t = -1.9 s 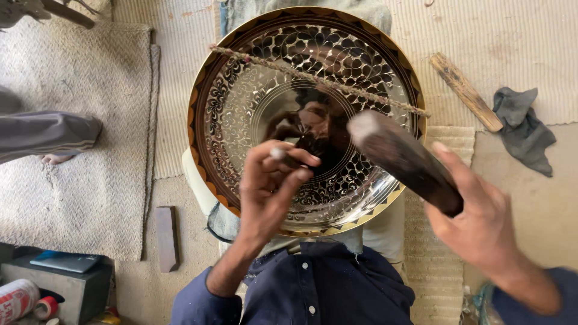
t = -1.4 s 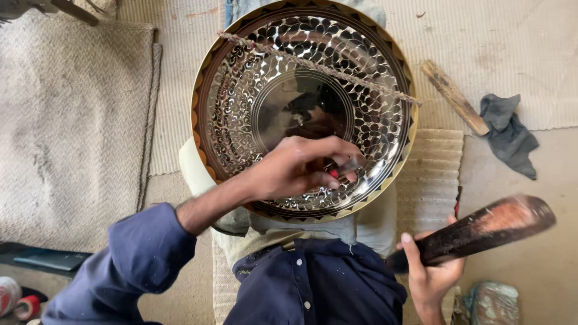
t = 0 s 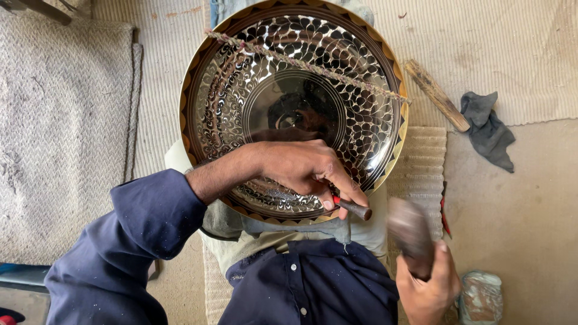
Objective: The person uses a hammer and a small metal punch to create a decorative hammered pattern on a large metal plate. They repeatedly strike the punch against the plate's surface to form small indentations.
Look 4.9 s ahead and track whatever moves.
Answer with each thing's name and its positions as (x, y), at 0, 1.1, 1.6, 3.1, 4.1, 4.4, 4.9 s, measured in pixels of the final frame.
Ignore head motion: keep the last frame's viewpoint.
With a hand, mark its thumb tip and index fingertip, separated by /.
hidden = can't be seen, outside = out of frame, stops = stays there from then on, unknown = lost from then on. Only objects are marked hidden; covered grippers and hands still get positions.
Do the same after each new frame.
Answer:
dark wooden mallet stick: (414, 246) (418, 249) (428, 252) (423, 191) (377, 127) (378, 151) (386, 160)
small metal punch with red band: (350, 208) (350, 212) (351, 212) (275, 179) (282, 183) stops
left hand: (331, 208)/(371, 205) (330, 211)/(366, 213) (330, 210)/(366, 213) (290, 194)/(270, 164) (295, 197)/(277, 169) stops
right hand: (404, 248)/(434, 239) (417, 250)/(446, 241) (419, 249)/(441, 238) (399, 215)/(421, 184) (389, 164)/(377, 103) (402, 175)/(355, 116) (414, 173)/(358, 130)

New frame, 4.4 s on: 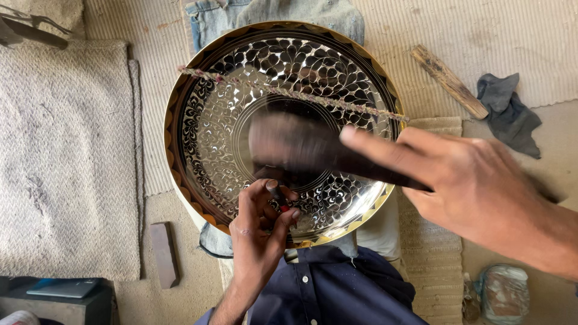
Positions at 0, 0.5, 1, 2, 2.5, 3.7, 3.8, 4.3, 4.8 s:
dark wooden mallet stick: (379, 164) (390, 171) (377, 165) (393, 175) (389, 167) (498, 150) (490, 118) (426, 148) (475, 122)
small metal punch with red band: (278, 197) (280, 195) (278, 195) (279, 200) (273, 194) (264, 210) (274, 211) (239, 206) (259, 197)
left hand: (292, 211)/(272, 184) (293, 210)/(271, 181) (291, 210)/(272, 180) (289, 210)/(273, 181) (288, 207)/(268, 184) (282, 211)/(252, 201) (289, 212)/(263, 202) (246, 196)/(230, 204) (266, 197)/(250, 188)
right hand: (409, 188)/(349, 126) (423, 183)/(356, 139) (415, 184)/(353, 132) (421, 183)/(351, 139) (420, 178)/(353, 140) (405, 181)/(432, 161) (400, 164)/(422, 150) (367, 191)/(388, 183) (392, 171)/(414, 163)

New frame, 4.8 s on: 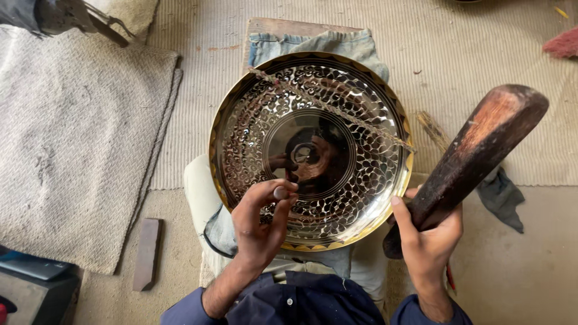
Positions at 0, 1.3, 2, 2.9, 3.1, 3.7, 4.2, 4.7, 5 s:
dark wooden mallet stick: (465, 168) (444, 239) (486, 218) (386, 206) (393, 201) (394, 209) (390, 193) (382, 193) (388, 193)
small metal punch with red band: (284, 193) (283, 166) (302, 179) (297, 173) (303, 182) (302, 184) (304, 179) stops
left hand: (288, 197)/(281, 182) (290, 187)/(282, 152) (296, 193)/(307, 164) (296, 190)/(304, 168) (298, 194)/(306, 170) (297, 192)/(310, 168) (299, 192)/(314, 168) (297, 192)/(314, 168) (293, 190)/(312, 169)
right hand: (396, 200)/(415, 196) (384, 234)/(394, 230) (424, 246)/(479, 222) (403, 233)/(403, 190) (412, 225)/(417, 190) (408, 222)/(412, 193) (400, 221)/(406, 174) (406, 219)/(394, 177) (402, 221)/(405, 173)

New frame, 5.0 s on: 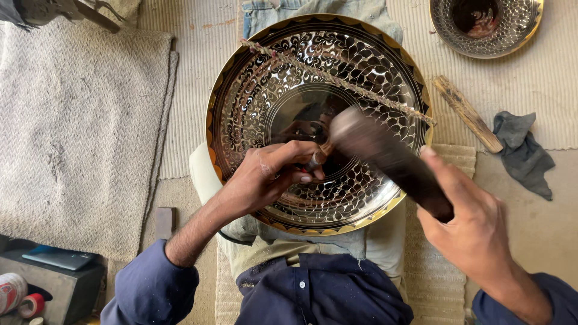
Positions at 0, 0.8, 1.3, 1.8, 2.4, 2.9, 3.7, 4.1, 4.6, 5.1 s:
dark wooden mallet stick: (405, 172) (414, 168) (408, 185) (443, 222) (495, 212) (439, 200) (442, 184) (448, 175) (434, 178) (491, 161)
small metal punch with red band: (313, 162) (315, 162) (312, 162) (325, 162) (332, 171) (337, 173) (342, 175) (346, 174) (344, 175) (341, 169)
left hand: (301, 174)/(320, 150) (306, 176)/(321, 152) (300, 172)/(317, 153) (325, 180)/(334, 147) (327, 183)/(342, 159) (329, 185)/(346, 164) (336, 191)/(349, 170) (336, 192)/(348, 167) (334, 190)/(352, 162) (334, 185)/(349, 152)
right hand: (421, 201)/(425, 149) (425, 195)/(428, 147) (427, 203)/(427, 160) (389, 229)/(402, 227) (424, 236)/(460, 227) (434, 221)/(450, 202) (431, 210)/(453, 168) (436, 208)/(457, 156) (443, 203)/(455, 157) (440, 206)/(478, 159)

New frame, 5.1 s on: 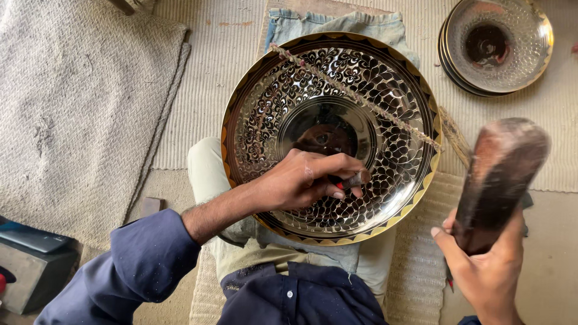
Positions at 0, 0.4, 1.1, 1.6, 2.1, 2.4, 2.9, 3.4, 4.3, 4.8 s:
dark wooden mallet stick: (490, 194) (424, 209) (409, 213) (446, 204) (418, 213) (458, 202) (420, 215) (452, 204) (413, 218) (518, 209)
small metal punch with red band: (351, 181) (345, 178) (339, 188) (344, 187) (342, 188) (346, 188) (344, 188) (344, 181) (323, 185) (325, 184)
left hand: (342, 196)/(362, 166) (338, 196)/(358, 167) (333, 200)/(357, 176) (333, 200)/(357, 180) (332, 199)/(357, 179) (334, 202)/(358, 181) (335, 202)/(359, 180) (335, 193)/(358, 173) (318, 197)/(330, 178) (317, 199)/(330, 178)
right hand: (437, 230)/(478, 191) (433, 230)/(452, 194) (420, 232)/(439, 193) (418, 235)/(441, 193) (428, 237)/(440, 191) (428, 234)/(454, 189) (431, 232)/(444, 192) (429, 233)/(467, 192) (430, 234)/(425, 196) (438, 231)/(482, 209)

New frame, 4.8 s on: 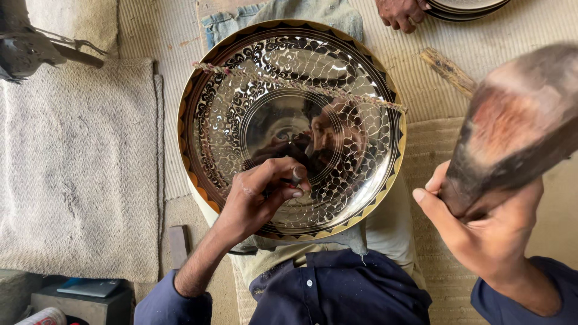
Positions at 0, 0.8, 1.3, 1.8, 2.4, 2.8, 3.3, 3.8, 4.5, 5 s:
dark wooden mallet stick: (506, 144) (392, 181) (400, 160) (401, 183) (412, 159) (382, 173) (395, 182) (394, 180) (375, 165) (396, 182)
small metal punch with red band: (297, 176) (299, 184) (293, 179) (293, 184) (291, 175) (273, 172) (279, 183) (280, 184) (280, 182) (282, 187)
left hand: (296, 192)/(299, 169) (300, 194)/(306, 174) (294, 191)/(300, 167) (294, 192)/(301, 171) (291, 189)/(297, 165) (281, 184)/(275, 157) (285, 198)/(277, 171) (287, 197)/(284, 173) stops
right hand: (427, 191)/(454, 159) (420, 193)/(402, 152) (408, 195)/(398, 142) (417, 194)/(389, 151) (416, 189)/(414, 142) (413, 191)/(389, 148) (429, 182)/(373, 158) (411, 184)/(366, 149) (405, 190)/(374, 148) (405, 189)/(366, 150)

